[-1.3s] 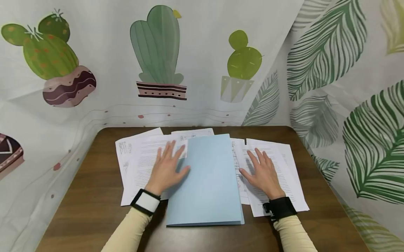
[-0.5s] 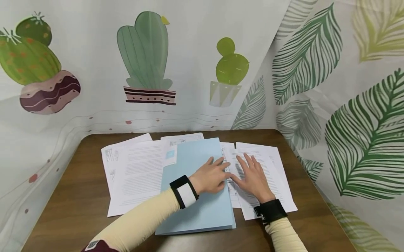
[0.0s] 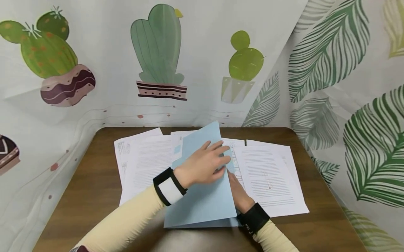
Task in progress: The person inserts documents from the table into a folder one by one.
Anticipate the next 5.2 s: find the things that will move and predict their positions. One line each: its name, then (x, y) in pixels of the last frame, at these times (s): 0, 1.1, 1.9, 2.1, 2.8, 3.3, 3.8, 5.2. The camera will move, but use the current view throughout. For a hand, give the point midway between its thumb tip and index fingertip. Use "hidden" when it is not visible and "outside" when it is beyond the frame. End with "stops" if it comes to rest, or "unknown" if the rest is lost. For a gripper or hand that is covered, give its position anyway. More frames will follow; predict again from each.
light blue folder: (201, 181) (171, 183) stops
left hand: (222, 166) (117, 169) (126, 184) (131, 183) (170, 191) unknown

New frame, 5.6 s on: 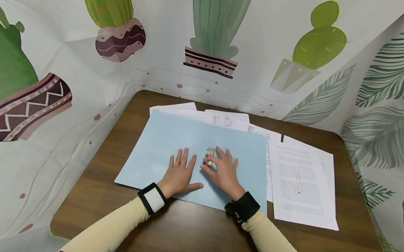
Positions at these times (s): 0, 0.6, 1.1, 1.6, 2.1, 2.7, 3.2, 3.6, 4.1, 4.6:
right hand: (199, 165) (202, 156) (205, 140) (206, 140) (208, 139) (254, 137) (307, 154) (321, 164) (319, 167) (317, 169)

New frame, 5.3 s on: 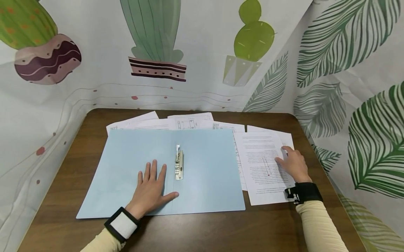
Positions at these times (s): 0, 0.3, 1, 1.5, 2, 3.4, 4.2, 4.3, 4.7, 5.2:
printed sheet with red marks: (266, 167) (266, 166) (269, 168) (273, 165) (281, 152) (243, 148) (217, 165) (215, 165) (211, 166) (208, 167)
right hand: (277, 154) (278, 152) (285, 155) (290, 150) (305, 139) (264, 137) (234, 151) (232, 152) (228, 153) (226, 155)

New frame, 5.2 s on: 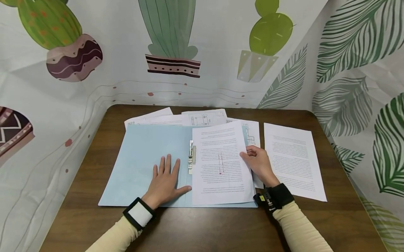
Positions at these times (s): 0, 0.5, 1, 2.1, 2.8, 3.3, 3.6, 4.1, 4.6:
right hand: (238, 152) (238, 153) (238, 154) (238, 150) (235, 153) (235, 153) (235, 153) (245, 148) (278, 143)

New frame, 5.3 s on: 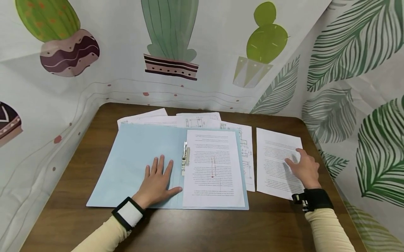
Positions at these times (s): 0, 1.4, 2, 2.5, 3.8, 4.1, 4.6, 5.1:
printed sheet with plain text: (282, 163) (281, 163) (281, 163) (280, 164) (282, 161) (287, 156) (296, 148) (304, 143)
right hand: (289, 155) (290, 160) (290, 160) (301, 156) (304, 155) (311, 148) (322, 142) (333, 139)

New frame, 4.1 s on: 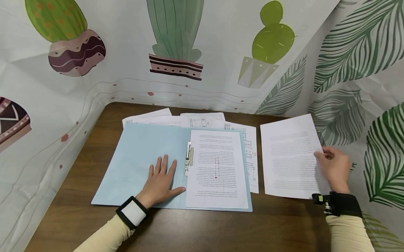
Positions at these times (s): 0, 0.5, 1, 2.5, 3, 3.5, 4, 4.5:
printed sheet with plain text: (292, 157) (302, 150) (310, 145) (260, 156) (246, 158) (230, 162) (222, 166) (219, 166)
right hand: (317, 150) (329, 144) (340, 141) (281, 150) (265, 151) (250, 154) (243, 157) (239, 159)

